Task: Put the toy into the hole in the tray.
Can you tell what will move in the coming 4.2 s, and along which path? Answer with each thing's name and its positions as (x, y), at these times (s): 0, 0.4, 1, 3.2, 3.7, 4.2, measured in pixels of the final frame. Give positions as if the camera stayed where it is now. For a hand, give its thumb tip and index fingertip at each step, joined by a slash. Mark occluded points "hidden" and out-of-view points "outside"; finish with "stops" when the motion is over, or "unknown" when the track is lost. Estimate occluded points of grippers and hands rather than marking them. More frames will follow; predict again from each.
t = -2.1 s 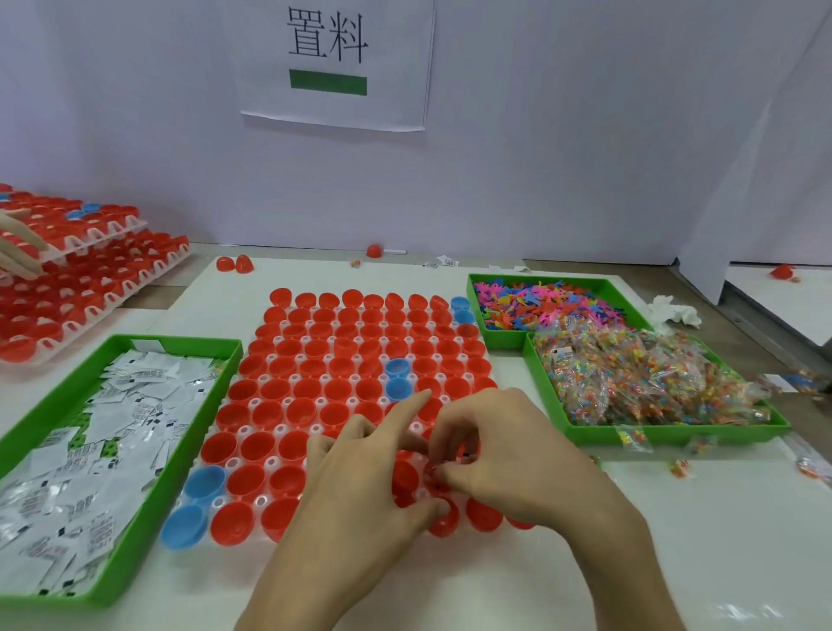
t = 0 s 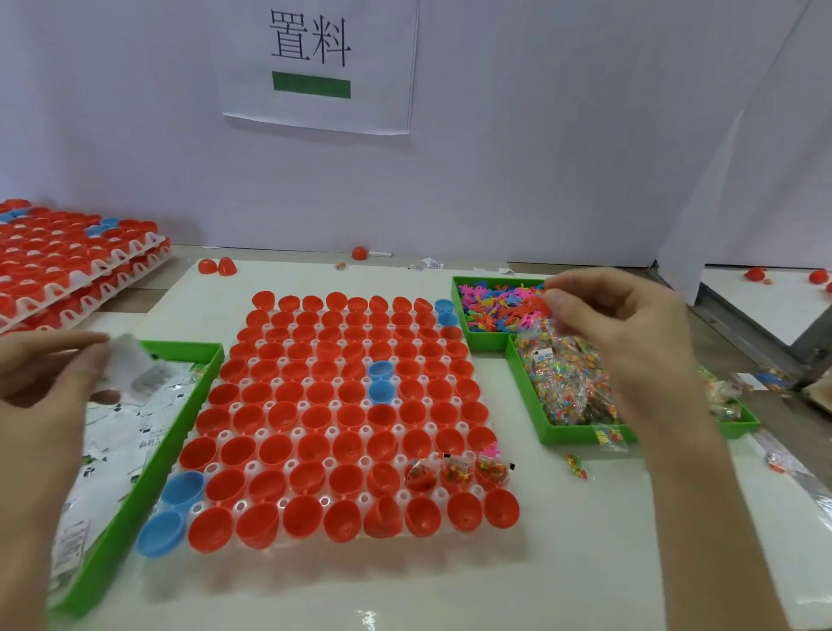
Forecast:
white paper strip: hidden (413, 377) (441, 366) (409, 363) (404, 375) (400, 385)
small orange-red toy: (541, 304) (459, 376) (450, 373) (414, 373) (411, 383) (409, 392)
clear candy packet: hidden hidden hidden hidden (563, 389) (588, 387)
right hand: (545, 298)/(547, 282) (465, 379)/(461, 351) (463, 376)/(470, 359) (428, 374)/(432, 362) (543, 390)/(547, 364) (600, 386)/(594, 376)

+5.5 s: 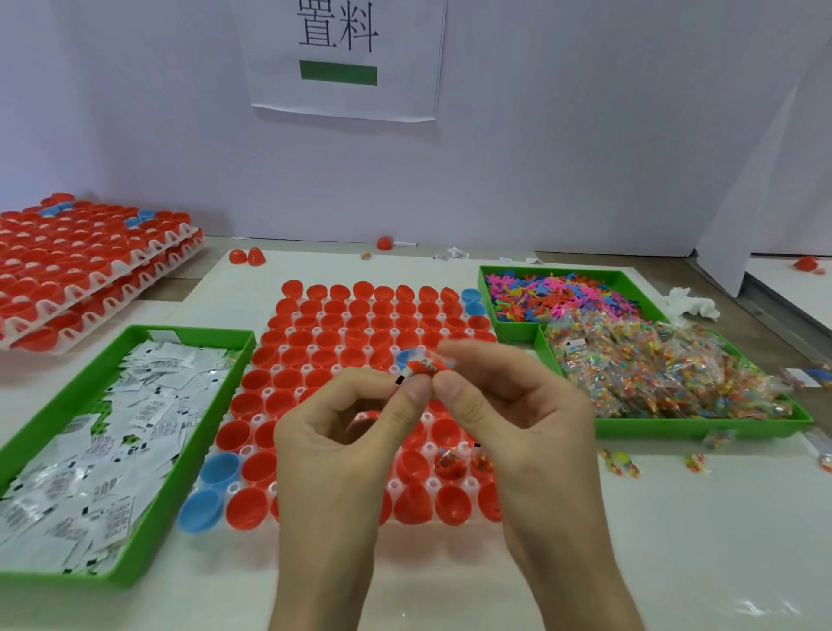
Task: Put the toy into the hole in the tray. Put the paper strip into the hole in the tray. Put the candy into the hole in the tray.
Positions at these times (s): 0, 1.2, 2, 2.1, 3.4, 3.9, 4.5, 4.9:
white paper strip: (413, 368) (410, 466) stops
small orange-red toy: (421, 371) (410, 469) stops
clear candy packet: (426, 362) (410, 464) stops
white paper strip: hidden hidden hidden hidden (153, 342) (423, 343) (450, 384) (437, 387)
small red toy: hidden hidden hidden hidden (525, 262) (472, 344) (459, 383) (430, 383)
left hand: (440, 389)/(431, 389) (402, 465)/(387, 353) (416, 465)/(403, 370) (416, 464)/(408, 378) (171, 349)/(154, 331) (419, 347)/(421, 313) (463, 391)/(479, 365) (424, 390)/(439, 360)
right hand: (435, 386)/(443, 350) (410, 440)/(383, 442) (398, 453)/(389, 444) (395, 446)/(390, 430) (529, 275)/(534, 267) (495, 358)/(482, 332) (470, 386)/(473, 370) (634, 366)/(637, 347)

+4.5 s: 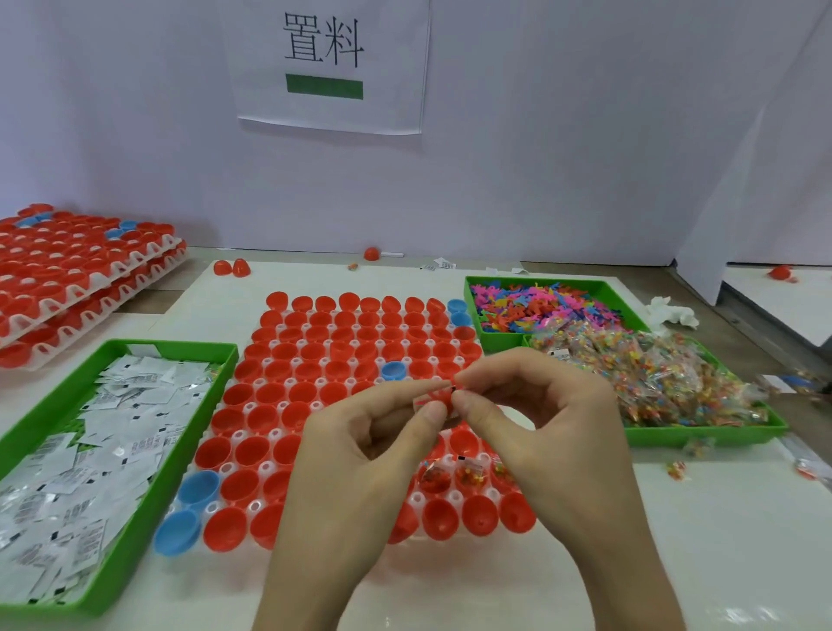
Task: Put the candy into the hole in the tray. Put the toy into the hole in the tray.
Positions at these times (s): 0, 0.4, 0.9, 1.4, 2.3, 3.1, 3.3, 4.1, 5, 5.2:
white paper strip: (432, 399) (420, 402) (429, 403) (449, 402) (437, 405) (367, 407) (351, 451) (346, 486) (360, 483) (360, 483)
small red toy: (441, 398) (413, 398) (422, 399) (439, 398) (429, 402) (368, 396) (353, 448) (347, 487) (361, 486) (361, 486)
clear candy packet: hidden hidden (643, 358) (442, 376) (425, 390) (365, 389) (351, 445) (345, 483) (360, 482) (360, 482)
left hand: (444, 407)/(460, 379) (406, 405)/(421, 375) (416, 405)/(425, 388) (436, 402)/(444, 391) (424, 410)/(437, 394) (369, 452)/(343, 389) (375, 507)/(348, 389) (368, 506)/(360, 411) (168, 438)/(180, 406) (172, 422)/(170, 392)
right hand: (452, 400)/(454, 385) (616, 376)/(618, 357) (665, 359)/(652, 351) (465, 380)/(457, 368) (615, 321)/(621, 291) (374, 399)/(364, 383) (355, 442)/(343, 437) (336, 488)/(339, 471) (523, 319)/(513, 320) (524, 303)/(516, 303)

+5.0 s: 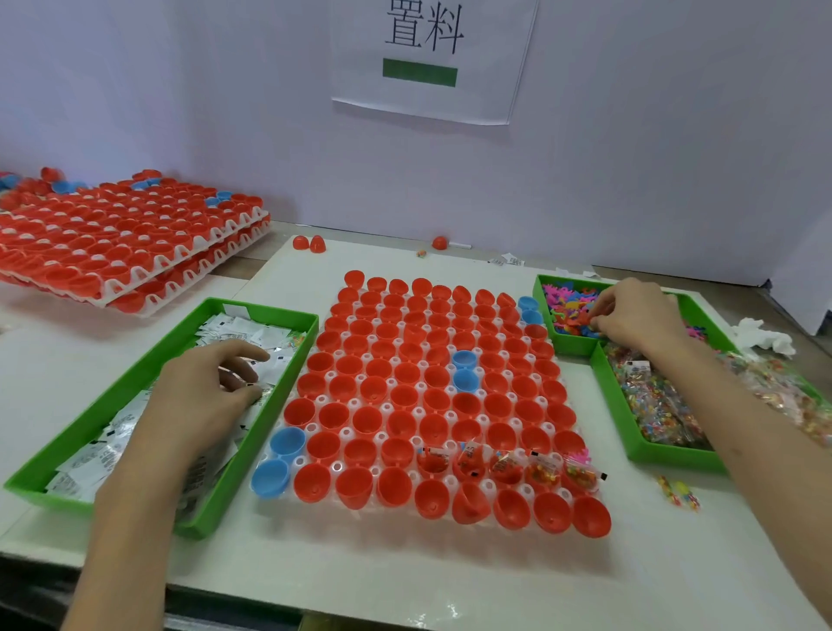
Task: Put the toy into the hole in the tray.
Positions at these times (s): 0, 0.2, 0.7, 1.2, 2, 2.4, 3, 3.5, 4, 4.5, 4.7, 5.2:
white paper strip: hidden hidden (236, 356) (245, 314) (509, 358) (514, 367) (526, 364) (550, 383) (512, 402) (404, 428) (396, 447) (397, 446)
small pink toy: hidden hidden hidden (556, 293) (505, 362) (517, 367) (527, 368) (542, 385) (527, 392) (409, 420) (397, 444) (397, 448)
clear candy packet: hidden hidden hidden hidden hidden hidden (654, 350) (554, 373) (522, 386) (404, 433) (396, 452) (396, 454)
left hand: (257, 393)/(270, 365) (262, 379)/(264, 351) (231, 341)/(238, 334) (250, 305)/(234, 275) (520, 363)/(520, 340) (519, 374)/(520, 352) (533, 370)/(525, 355) (572, 400)/(549, 374) (500, 424)/(490, 388) (426, 475)/(398, 349) (410, 469)/(386, 348) (409, 473)/(398, 358)
right hand: (598, 324)/(588, 323) (602, 308)/(593, 307) (620, 282)/(600, 278) (569, 280)/(567, 264) (531, 344)/(536, 331) (661, 410)/(663, 393) (662, 358)/(686, 354) (564, 387)/(562, 382) (532, 397)/(536, 388) (397, 421)/(397, 422) (388, 435)/(381, 434) (391, 430)/(377, 432)

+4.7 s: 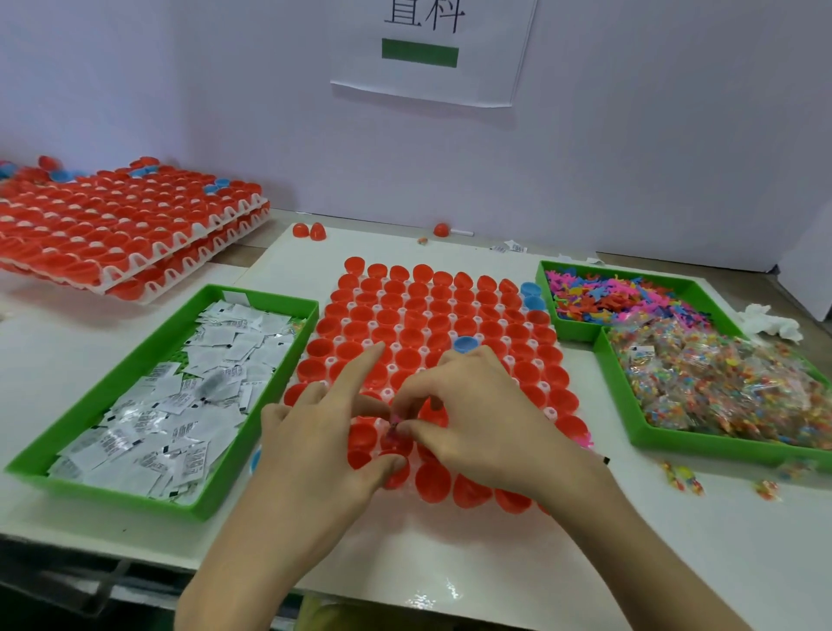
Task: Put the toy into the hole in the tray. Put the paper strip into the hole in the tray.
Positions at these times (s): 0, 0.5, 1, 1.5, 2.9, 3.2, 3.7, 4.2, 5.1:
small pink toy: (398, 428) (397, 432) (397, 429) (395, 431) (409, 443) stops
small orange-red toy: hidden hidden hidden hidden hidden hidden hidden (623, 286) (588, 284)
left hand: (411, 453)/(386, 332) (410, 456)/(398, 341) (393, 522)/(405, 493) (376, 504)/(387, 501) (399, 500)/(408, 494) (387, 487)/(403, 466) (250, 378)/(253, 369) (245, 319)/(252, 307) (205, 310)/(204, 294)
right hand: (388, 419)/(382, 418) (391, 414)/(377, 417) (391, 419)/(381, 420) (391, 424)/(381, 421) (423, 371)/(412, 378) (521, 297)/(514, 302) (615, 307)/(612, 302) (635, 286)/(627, 284) (598, 284)/(594, 273)

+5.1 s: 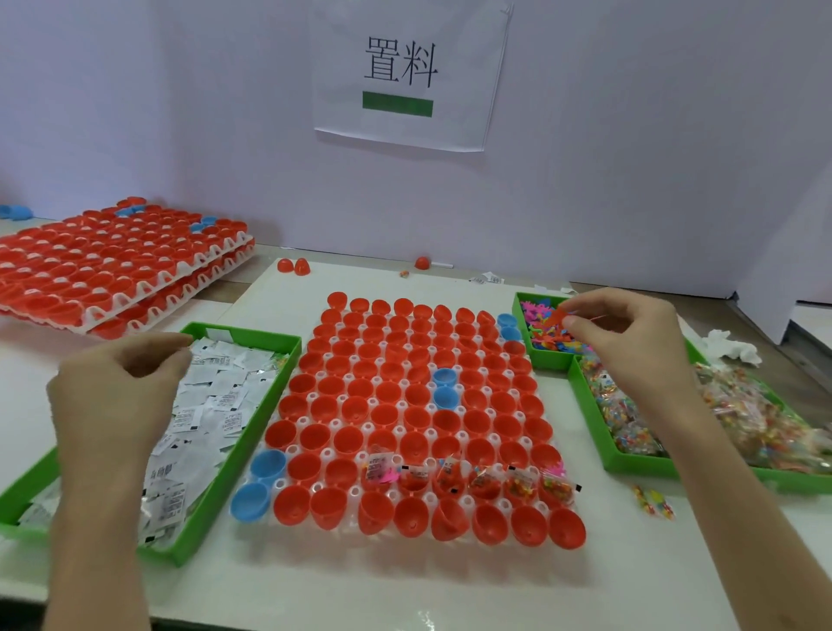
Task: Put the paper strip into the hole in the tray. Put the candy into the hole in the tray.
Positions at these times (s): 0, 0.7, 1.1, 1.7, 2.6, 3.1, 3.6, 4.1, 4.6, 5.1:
white paper strip: hidden (176, 382) (462, 375) (520, 372) (514, 392) (531, 397) (548, 408) (476, 428) (345, 445) (330, 467)
small orange-red toy: (555, 319) (557, 342) (507, 375) (510, 380) (522, 394) (540, 400) (552, 407) (478, 433) (347, 449) (333, 476)
clear candy packet: hidden hidden hidden hidden (645, 425) (649, 390) (551, 394) (479, 424) (345, 441) (332, 472)
left hand: (188, 350)/(187, 334) (201, 372)/(186, 364) (454, 361)/(453, 360) (526, 397)/(520, 359) (513, 406)/(517, 377) (532, 415)/(530, 389) (551, 425)/(536, 384) (476, 455)/(465, 437) (341, 478)/(336, 384) (337, 489)/(331, 398)
right hand: (564, 318)/(559, 309) (563, 342)/(555, 331) (536, 384)/(519, 354) (525, 386)/(534, 376) (642, 435)/(647, 418) (653, 397)/(668, 392) (584, 413)/(555, 395) (480, 437)/(487, 427) (343, 438)/(335, 436) (326, 454)/(314, 458)

